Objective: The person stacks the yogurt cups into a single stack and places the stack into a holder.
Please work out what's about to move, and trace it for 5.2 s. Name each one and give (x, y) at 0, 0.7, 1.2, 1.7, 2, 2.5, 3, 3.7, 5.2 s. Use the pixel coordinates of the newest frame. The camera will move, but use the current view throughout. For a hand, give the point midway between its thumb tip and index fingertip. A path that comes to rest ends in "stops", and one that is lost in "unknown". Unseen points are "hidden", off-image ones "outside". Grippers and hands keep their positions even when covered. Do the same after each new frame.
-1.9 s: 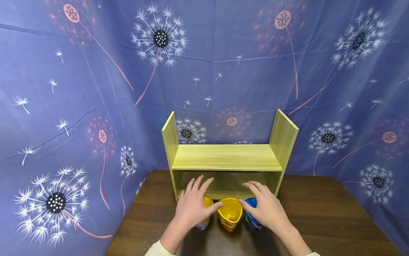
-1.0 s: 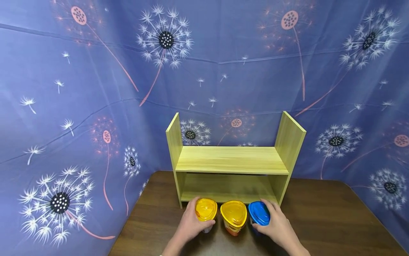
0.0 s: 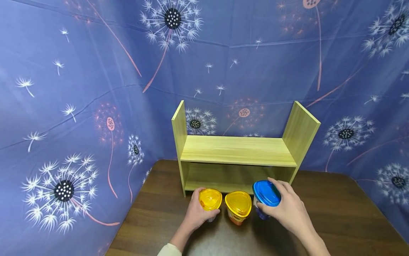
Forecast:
blueberry yogurt cup with blue lid: (265, 198) (226, 181) (210, 185) (206, 187) (207, 188) (209, 191) stops
peach and strawberry yogurt cup with yellow lid: (238, 208) (238, 208) (238, 208) (238, 208) (238, 208) (238, 208) (236, 208) (240, 199) (211, 165)
right hand: (267, 192) (227, 175) (210, 179) (206, 181) (206, 181) (231, 188) (235, 203) (240, 193) (208, 157)

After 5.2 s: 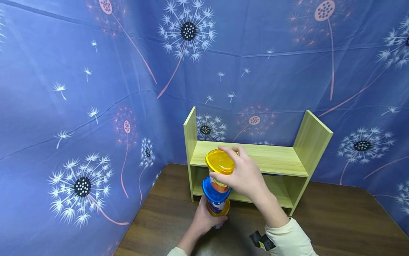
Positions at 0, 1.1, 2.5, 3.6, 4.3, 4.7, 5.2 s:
white yogurt cup with yellow lid: (219, 215) (219, 217) (220, 216) (220, 216) (222, 217) (224, 215) (227, 213)
right hand: (218, 161) (211, 161) (318, 166) (314, 168) stops

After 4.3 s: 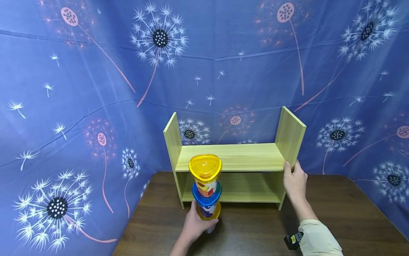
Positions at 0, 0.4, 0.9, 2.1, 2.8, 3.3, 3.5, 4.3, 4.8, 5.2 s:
white yogurt cup with yellow lid: (210, 219) (212, 217) (214, 215) (221, 209) (223, 205) (224, 201) (224, 198) (227, 190) (231, 187) (234, 179)
blueberry yogurt cup with blue lid: (207, 201) (209, 198) (211, 195) (218, 184) (219, 179) (220, 174) (220, 171) (223, 161) (227, 157) (229, 148)
peach and strawberry yogurt cup with yellow lid: (206, 175) (204, 171) (209, 167) (217, 155) (217, 147) (217, 141) (217, 138) (222, 126) (225, 120) (227, 109)
left hand: (213, 210) (215, 207) (217, 205) (225, 196) (227, 190) (227, 185) (228, 183) (232, 175) (235, 170) (239, 163)

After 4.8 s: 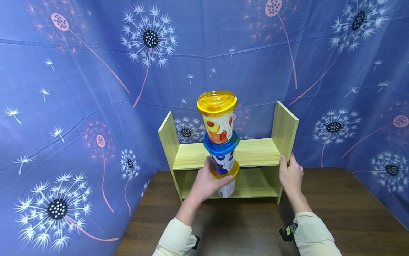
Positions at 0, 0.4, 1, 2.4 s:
white yogurt cup with yellow lid: (226, 183) (228, 175) (227, 165) (225, 154)
blueberry yogurt cup with blue lid: (222, 154) (224, 145) (224, 133) (221, 124)
peach and strawberry yogurt cup with yellow lid: (218, 117) (220, 106) (220, 94) (217, 87)
left hand: (230, 166) (232, 160) (232, 149) (228, 138)

